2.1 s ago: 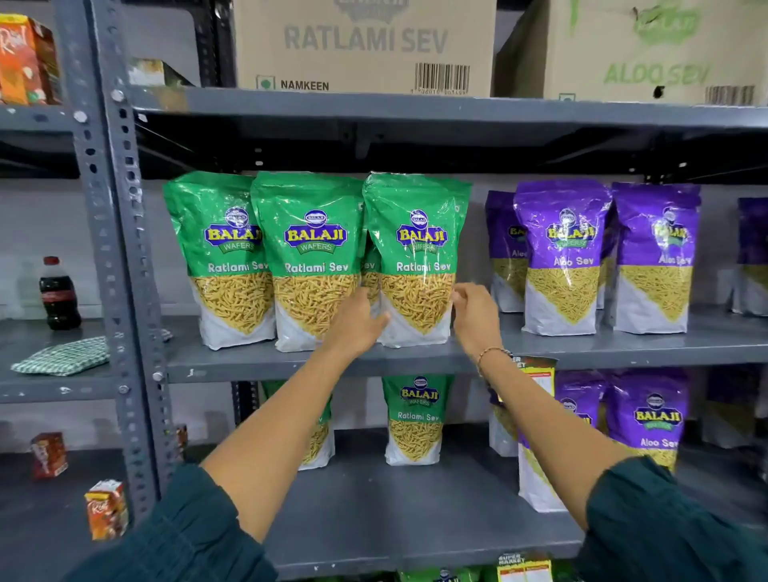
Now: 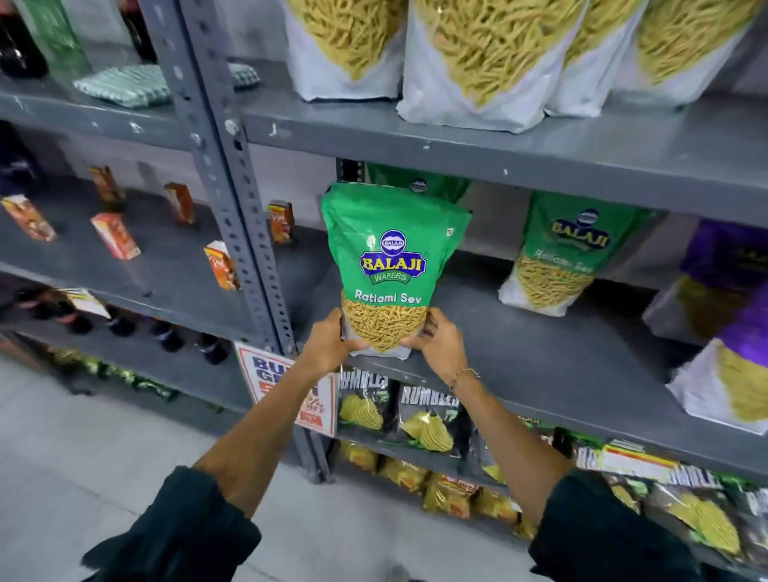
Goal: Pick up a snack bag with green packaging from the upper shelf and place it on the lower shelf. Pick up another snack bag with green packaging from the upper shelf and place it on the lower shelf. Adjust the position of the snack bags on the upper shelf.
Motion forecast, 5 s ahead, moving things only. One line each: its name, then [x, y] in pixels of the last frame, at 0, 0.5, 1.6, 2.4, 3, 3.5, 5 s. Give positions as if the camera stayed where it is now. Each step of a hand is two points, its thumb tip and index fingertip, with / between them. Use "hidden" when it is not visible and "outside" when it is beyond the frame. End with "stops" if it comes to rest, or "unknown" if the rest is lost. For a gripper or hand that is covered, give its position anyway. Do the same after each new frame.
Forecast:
green Balaji Ratlami Sev bag: [390, 270] [377, 255] [374, 262] stops
green Balaji Ratlami Sev bag: [490, 58] [490, 58] outside outside [565, 262] [511, 304] [515, 300]
green Balaji Ratlami Sev bag: [596, 54] [596, 54] [596, 54] [596, 54] [596, 54] [596, 54] outside
left hand: [371, 345]/[354, 322] [363, 319]/[346, 298] [480, 22]/outside [516, 87]/[455, 22] [510, 399]/[471, 322] [478, 376]/[455, 330] [535, 35]/outside
right hand: [398, 344]/[411, 317] [391, 319]/[402, 289] [562, 36]/[602, 0] [619, 94]/[699, 22] [568, 417]/[607, 368] [521, 386]/[545, 357] [600, 39]/[625, 37]

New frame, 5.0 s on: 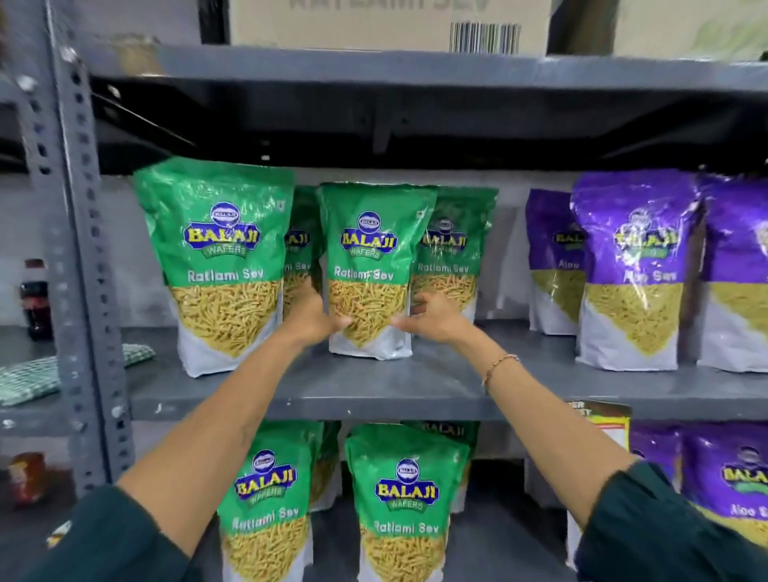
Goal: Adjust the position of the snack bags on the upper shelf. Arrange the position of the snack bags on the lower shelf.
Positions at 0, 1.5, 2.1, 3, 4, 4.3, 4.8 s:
green Balaji Ratlami Sev bag: [406, 504] [406, 504] [406, 504] [406, 504] [406, 504] [405, 494] [445, 484]
green Balaji Ratlami Sev bag: [372, 270] [461, 270] [455, 344] stops
green Balaji Ratlami Sev bag: [222, 264] [222, 264] [223, 260] [270, 257] [268, 348] stops
left hand: [354, 319]/[324, 289] [446, 338]/[408, 305] [239, 330]/[157, 308] [254, 330]/[248, 315] [345, 534]/[338, 538] outside/[348, 542] [423, 570]/[408, 545]
right hand: [387, 323]/[405, 316] [488, 329]/[497, 304] [279, 334]/[302, 307] [284, 339]/[316, 318] outside outside/[443, 564] outside/[474, 550]

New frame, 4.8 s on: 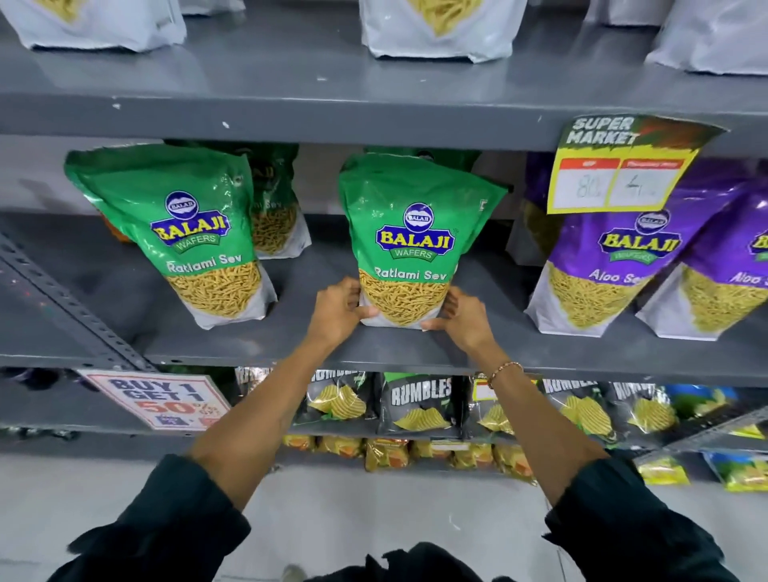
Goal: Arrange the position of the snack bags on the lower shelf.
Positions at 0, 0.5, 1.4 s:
green Balaji Ratlami Sev bag: [412, 241] [420, 242] [432, 242]
left hand: [377, 313]/[366, 293] [390, 312]/[377, 292] [219, 315]/[191, 286]
right hand: [421, 332]/[433, 299] [433, 329]/[443, 294] [252, 310]/[265, 279]

